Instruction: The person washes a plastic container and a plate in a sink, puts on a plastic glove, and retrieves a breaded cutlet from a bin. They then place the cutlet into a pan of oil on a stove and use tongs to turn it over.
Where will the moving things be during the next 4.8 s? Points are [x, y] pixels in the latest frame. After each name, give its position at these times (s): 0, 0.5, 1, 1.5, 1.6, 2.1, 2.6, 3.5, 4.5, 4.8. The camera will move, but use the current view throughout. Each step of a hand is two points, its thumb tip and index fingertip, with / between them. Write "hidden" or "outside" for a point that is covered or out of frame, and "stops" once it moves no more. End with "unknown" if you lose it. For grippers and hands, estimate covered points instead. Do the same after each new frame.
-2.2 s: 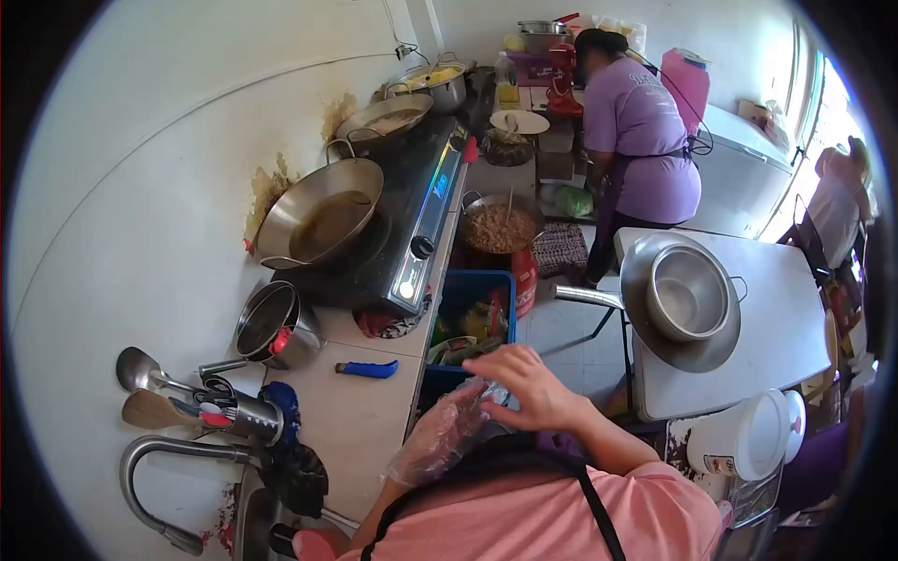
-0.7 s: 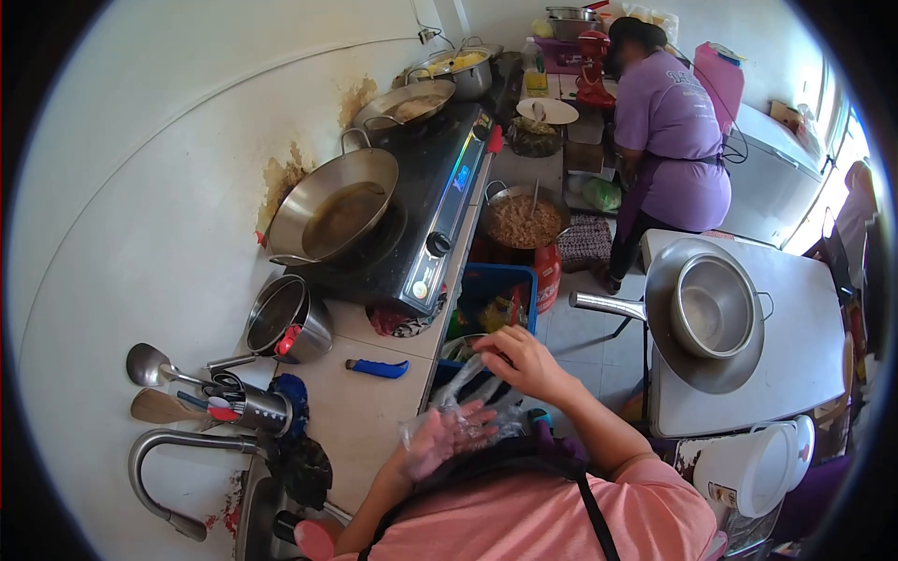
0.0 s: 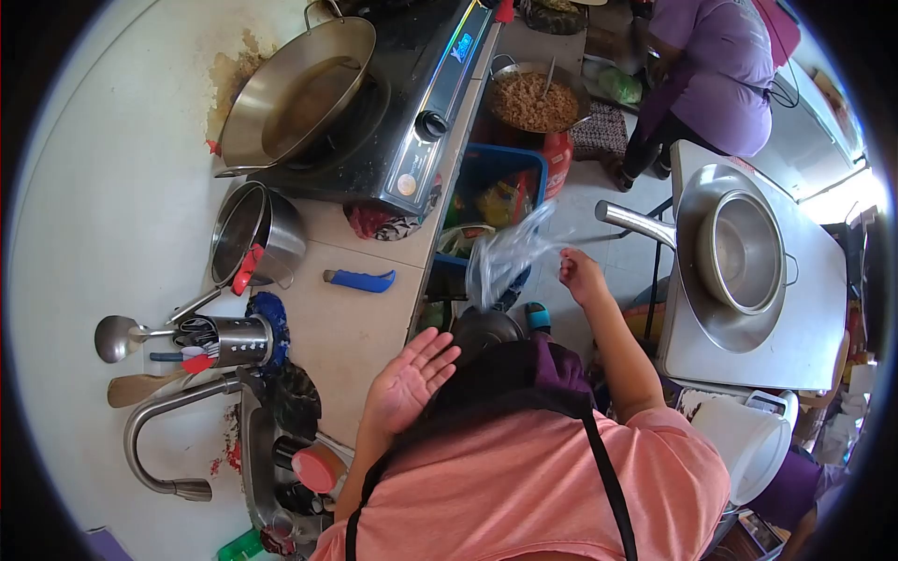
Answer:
clear plastic glove: [508, 255] [493, 189] hidden hidden hidden hidden hidden hidden hidden hidden
left hand: [409, 351]/[433, 330] [419, 319]/[415, 301] [427, 311]/[404, 288] [423, 308]/[399, 285] [412, 320]/[397, 293] [423, 292]/[401, 276] [435, 307]/[416, 282] [428, 296]/[401, 274] [358, 406]/[335, 393] [303, 498]/[291, 499]
right hand: [566, 252]/[561, 254] [509, 221]/[509, 226] [474, 170]/[476, 154] [473, 16]/[475, 21] [491, 12]/[494, 14] [498, 4]/[501, 1] outside [495, 1]/outside [267, 441]/[245, 397] [277, 478]/[259, 472]

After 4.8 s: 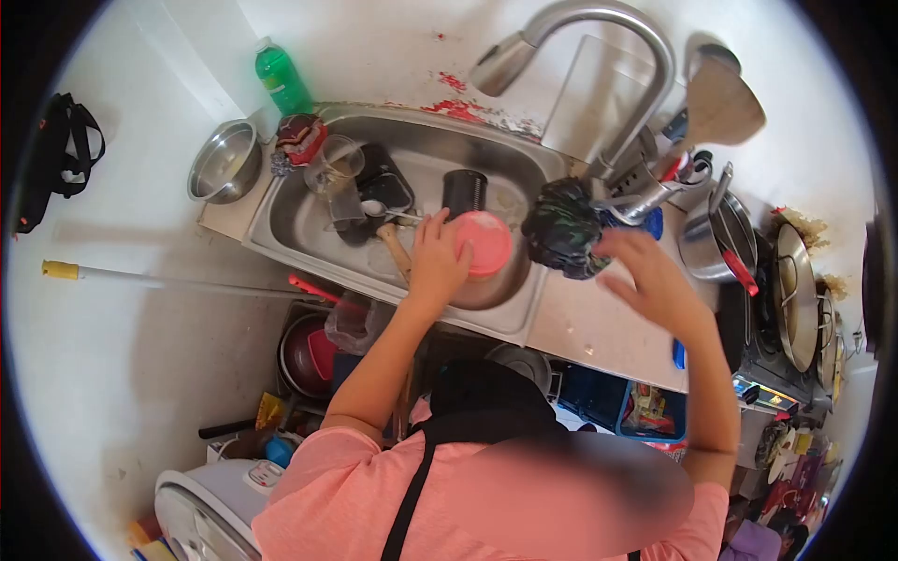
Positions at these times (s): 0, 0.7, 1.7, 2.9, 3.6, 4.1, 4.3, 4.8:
clear plastic grater housing: [338, 180] [338, 180] [364, 165] [442, 150] [436, 146] [440, 143] [437, 146] [448, 135]
left hand: [465, 240]/[459, 219] [449, 153]/[448, 156] [358, 182]/[344, 169] [440, 177]/[428, 135] [432, 166]/[427, 143] [430, 162]/[431, 143] [427, 161]/[424, 135] [427, 167]/[428, 147]
right hand: [606, 285]/[607, 251] [579, 200]/[583, 176] [447, 179]/[461, 163] [427, 106]/[422, 109] [433, 110]/[425, 113] [419, 112]/[422, 118] [422, 130]/[426, 131] [417, 118]/[428, 128]

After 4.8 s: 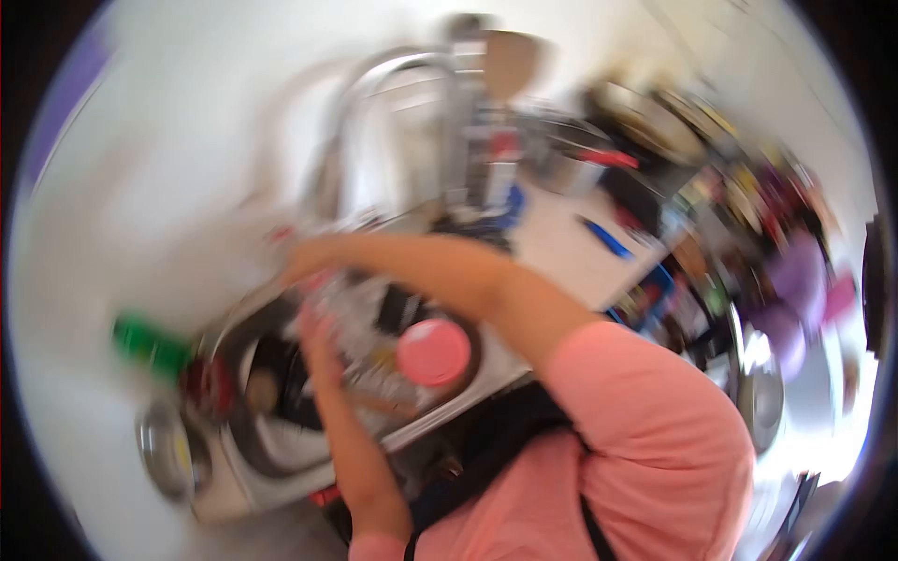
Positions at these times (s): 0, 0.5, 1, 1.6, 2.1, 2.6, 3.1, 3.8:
clear plastic grater housing: [320, 280] [319, 286] [302, 291] [296, 287] [297, 295] [296, 294] [317, 320] [302, 319]
left hand: [328, 320]/[311, 303] [326, 318]/[322, 296] [280, 332]/[298, 309] [278, 341]/[294, 320] [268, 339]/[276, 331] [269, 345]/[297, 325] [280, 330]/[301, 306] [283, 329]/[298, 332]
right hand: [286, 289]/[300, 289] [317, 299]/[316, 291] [303, 313]/[304, 302] [327, 291]/[327, 286] [337, 302]/[333, 296] [337, 298]/[338, 296] [326, 263]/[333, 271] [305, 269]/[300, 272]

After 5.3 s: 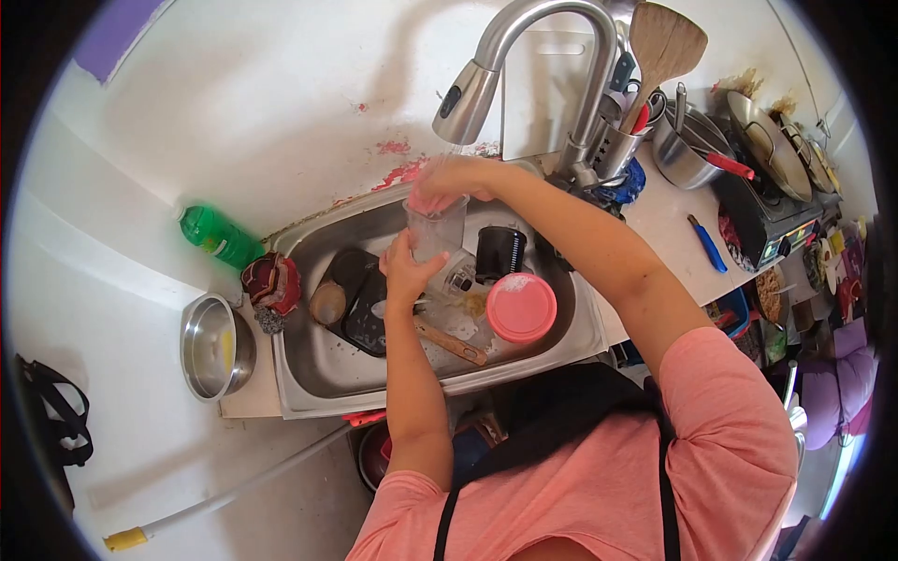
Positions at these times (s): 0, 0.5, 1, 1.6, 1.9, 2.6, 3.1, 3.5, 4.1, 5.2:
clear plastic grater housing: [439, 238] [432, 237] [423, 241] [404, 242] [401, 244] [392, 244] [396, 231] [430, 233] [390, 290] [500, 246]
metal tongs with red handle: [727, 164] [727, 164] [727, 164] [727, 164] [727, 164] [727, 164] [727, 164] [727, 164] [727, 164] [761, 173]
metal faucet lever: [579, 190] [579, 190] [579, 190] [579, 190] [572, 185] [607, 176] [634, 189] [678, 213] [654, 188] hidden
left hand: [446, 258]/[417, 231] [442, 252]/[404, 226] [437, 249]/[401, 230] [370, 242]/[404, 226] [367, 257]/[412, 233] [359, 251]/[395, 231] [371, 251]/[398, 224] [371, 272]/[402, 233] [377, 245]/[365, 267] [770, 154]/[775, 179]
right hand: [420, 198]/[416, 206] [412, 195]/[410, 192] [421, 229]/[401, 202] [494, 200]/[485, 197] [563, 199]/[569, 201] [598, 192]/[602, 188] [613, 220]/[613, 209] [661, 242]/[657, 231] [784, 225]/[784, 215] [791, 176]/[791, 162]

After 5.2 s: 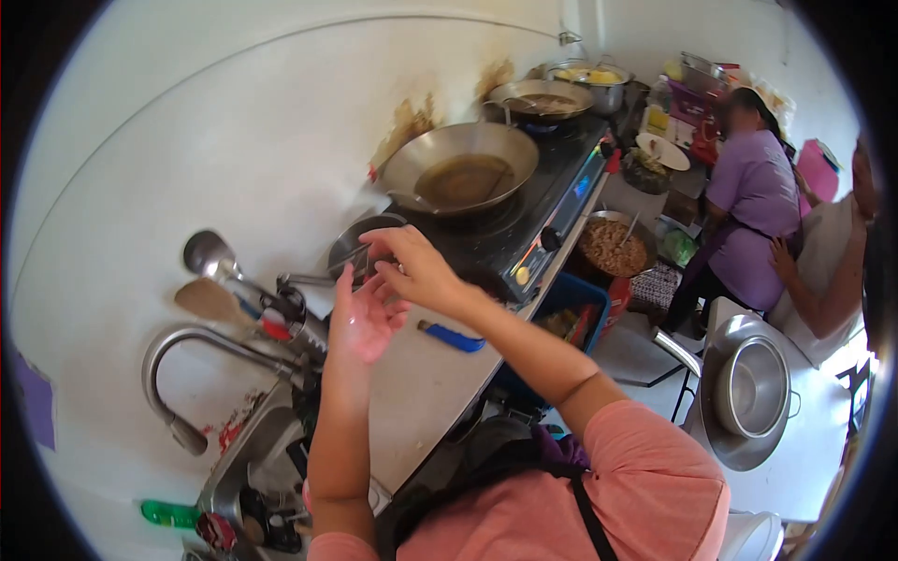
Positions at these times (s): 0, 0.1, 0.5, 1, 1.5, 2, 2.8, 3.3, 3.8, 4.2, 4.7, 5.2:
metal tongs with red handle: [410, 249] [414, 246] [368, 282] [408, 303] [456, 309] [371, 264] [392, 301] [388, 346] [387, 334] [456, 273] [582, 67] [560, 95]
wire mesh strainer: [365, 244] [367, 247] [363, 247] [350, 232] [368, 248] stops
left hand: [351, 266]/[391, 269] [361, 267]/[389, 265] [319, 296]/[345, 279] [320, 307]/[339, 283] [369, 324]/[380, 307] [351, 388]/[329, 373] [466, 326]/[455, 299] [438, 364]/[442, 347] [447, 361]/[446, 344] [524, 294]/[516, 289] [466, 349]/[432, 335] [462, 353]/[434, 344]
right hand: [381, 263]/[372, 247] [418, 247]/[416, 232] [362, 268]/[360, 274] [421, 329]/[410, 329] [513, 366]/[485, 374] [448, 319]/[433, 310] [474, 366]/[455, 333] [581, 420]/[580, 418] [561, 426]/[574, 422] [520, 362]/[538, 282] [610, 89]/[625, 81] [578, 96]/[578, 90]

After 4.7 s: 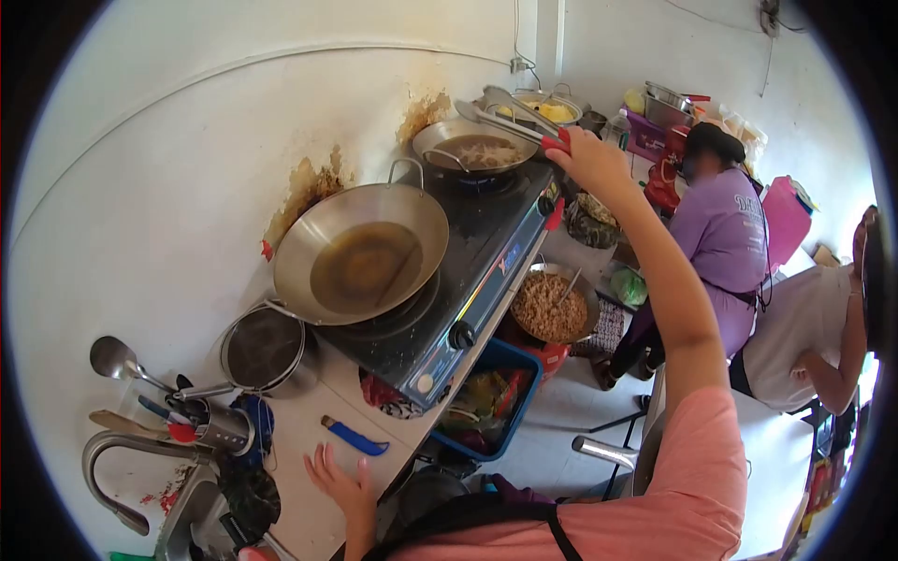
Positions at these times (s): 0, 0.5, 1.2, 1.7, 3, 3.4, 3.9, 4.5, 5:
metal tongs with red handle: [516, 121] [492, 146] [492, 146] [494, 137] [532, 142] [533, 138] [535, 132] [538, 124] [538, 134]
breaded cutlet: [487, 154] [477, 149] [484, 150] [477, 139] [490, 98] [489, 95] [486, 90] [483, 84] [490, 89]
left hand: [364, 463]/[327, 449] [360, 466]/[331, 458] [358, 469]/[336, 461] [358, 470]/[342, 463] [357, 468]/[349, 465] unknown
right hand: [551, 153]/[574, 140] [514, 148]/[515, 141] [514, 149]/[516, 144] [521, 137]/[522, 135] [553, 169]/[558, 166] unknown

